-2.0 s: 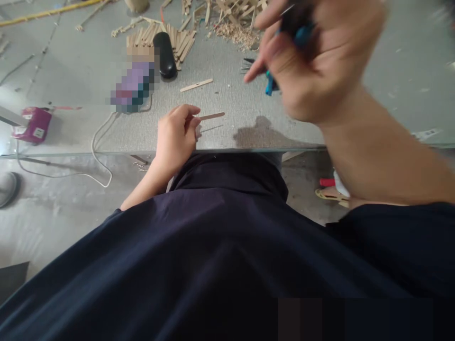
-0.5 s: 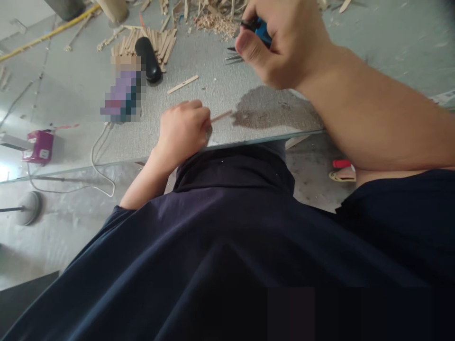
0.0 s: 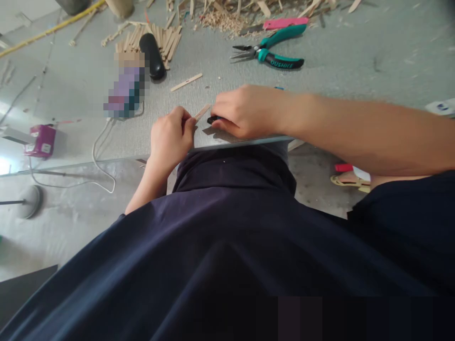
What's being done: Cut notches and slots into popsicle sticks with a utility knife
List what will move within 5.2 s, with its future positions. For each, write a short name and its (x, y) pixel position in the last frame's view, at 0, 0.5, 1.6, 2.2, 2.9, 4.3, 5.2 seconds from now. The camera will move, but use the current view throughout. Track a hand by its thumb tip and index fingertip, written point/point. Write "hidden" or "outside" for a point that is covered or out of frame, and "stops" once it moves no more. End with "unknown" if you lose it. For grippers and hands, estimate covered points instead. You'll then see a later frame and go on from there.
left hand: (192, 121)/(189, 128) (196, 121)/(194, 126) (198, 125)/(197, 130) (193, 126)/(199, 129) (195, 121)/(200, 127) (197, 122)/(200, 133) (197, 121)/(200, 133)
right hand: (214, 123)/(219, 122) (206, 124)/(219, 120) (207, 125)/(219, 120) (204, 124)/(214, 118) (203, 122)/(212, 115) (205, 122)/(217, 119) (205, 123)/(218, 120)

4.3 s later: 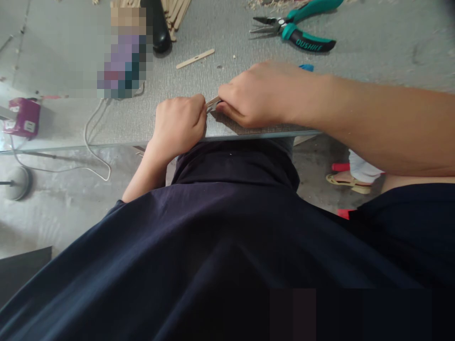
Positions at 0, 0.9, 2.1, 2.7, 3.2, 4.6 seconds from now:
blue utility knife: (261, 87) (261, 87) (261, 94) (262, 96) (261, 89) (252, 92)
wooden popsicle stick: (208, 105) (209, 105) (207, 102) (208, 100) (208, 105) (207, 92)
left hand: (205, 107)/(206, 120) (206, 106)/(207, 120) (204, 107)/(196, 122) (203, 109)/(198, 121) (206, 107)/(200, 123) (200, 100)/(204, 119)
right hand: (213, 108)/(227, 106) (214, 108)/(228, 107) (209, 109)/(222, 102) (209, 108)/(221, 101) (215, 110)/(226, 105) (216, 105)/(215, 101)

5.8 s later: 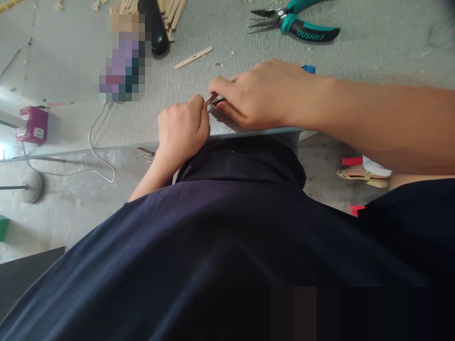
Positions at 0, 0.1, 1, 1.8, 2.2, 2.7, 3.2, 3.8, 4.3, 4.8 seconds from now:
wooden popsicle stick: (208, 102) (208, 102) (209, 98) (207, 100) (207, 100) (207, 101) (207, 96) (209, 94) (208, 85) (212, 101)
left hand: (204, 106)/(203, 118) (204, 105)/(203, 118) (203, 108)/(204, 119) (203, 107)/(203, 119) (202, 108)/(201, 120) (201, 107)/(198, 119) (205, 100)/(204, 113) (207, 98)/(205, 110) (201, 96)/(202, 106) (204, 104)/(205, 117)
right hand: (216, 108)/(216, 94) (215, 108)/(216, 93) (211, 108)/(224, 89) (211, 108)/(219, 87) (211, 108)/(217, 87) (210, 105)/(216, 86) (214, 100)/(218, 90) (216, 100)/(221, 88) (224, 102)/(217, 73) (219, 104)/(232, 97)

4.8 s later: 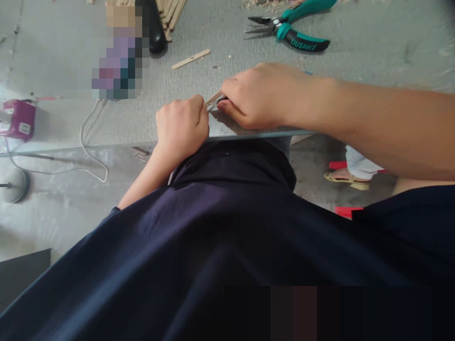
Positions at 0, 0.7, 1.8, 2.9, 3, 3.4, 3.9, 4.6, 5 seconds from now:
blue utility knife: (262, 88) (263, 88) (262, 91) (255, 96) (253, 89) (281, 102) (333, 87) (301, 47) (280, 96)
wooden popsicle stick: (208, 102) (210, 103) (206, 100) (207, 91) (211, 93) (246, 109) (253, 130) (224, 123) (209, 118)
right hand: (216, 106)/(228, 99) (212, 108)/(225, 103) (208, 106)/(220, 105) (209, 101)/(217, 90) (208, 97)/(218, 84) (220, 138)/(243, 113) (228, 114)/(264, 114) (259, 83)/(274, 52) (241, 92)/(249, 88)

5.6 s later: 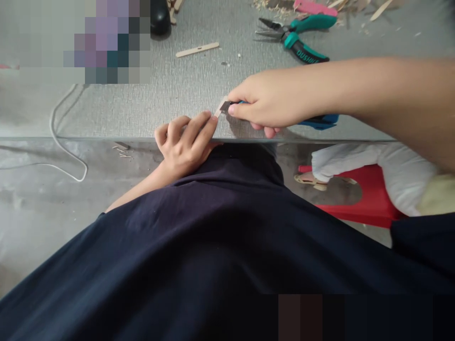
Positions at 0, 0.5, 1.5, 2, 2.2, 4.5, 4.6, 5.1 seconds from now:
blue utility knife: (280, 115) (282, 115) hidden hidden (287, 113) (274, 108) (275, 110) (271, 101)
wooden popsicle stick: (218, 113) (219, 111) (220, 114) (218, 112) (218, 111) (217, 115) (217, 116) (224, 69)
left hand: (219, 146)/(211, 122) (218, 145)/(214, 124) (218, 140)/(218, 117) (218, 143)/(218, 116) (220, 148)/(215, 117) (218, 140)/(216, 120) (221, 145)/(214, 119) (222, 95)/(222, 100)

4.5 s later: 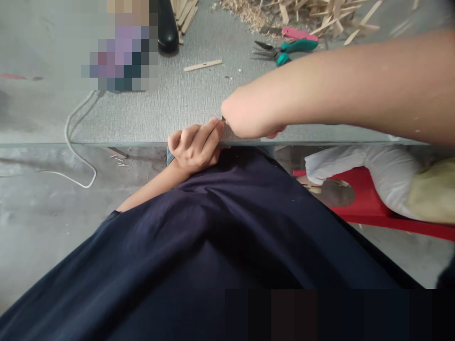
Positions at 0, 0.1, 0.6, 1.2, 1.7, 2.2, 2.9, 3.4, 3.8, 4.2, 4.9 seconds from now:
blue utility knife: (274, 116) (275, 117) (273, 109) (257, 107) (258, 108) (259, 109) (261, 113) (261, 116) (261, 114) (263, 110) (261, 114)
wooden popsicle stick: (220, 123) (221, 123) (231, 82) (218, 80) (220, 83) (222, 89) (218, 101) (218, 97) (222, 94) stops
left hand: (222, 146)/(219, 127) (226, 150)/(218, 126) (229, 104)/(228, 108) (218, 97)/(222, 107) (215, 97)/(220, 109) (212, 94)/(215, 106) (209, 108)/(208, 119) (210, 101)/(210, 113) (211, 98)/(215, 111) (208, 96)/(214, 111) (211, 99)/(215, 111)
right hand: (224, 132)/(236, 135) (234, 131)/(240, 135) (242, 111)/(236, 98) (225, 103)/(221, 100) (229, 103)/(223, 96) (229, 106)/(223, 104) (223, 110)/(221, 111) (225, 105)/(222, 110) (228, 109)/(221, 107) (229, 108)/(221, 100) (229, 110)/(223, 106)

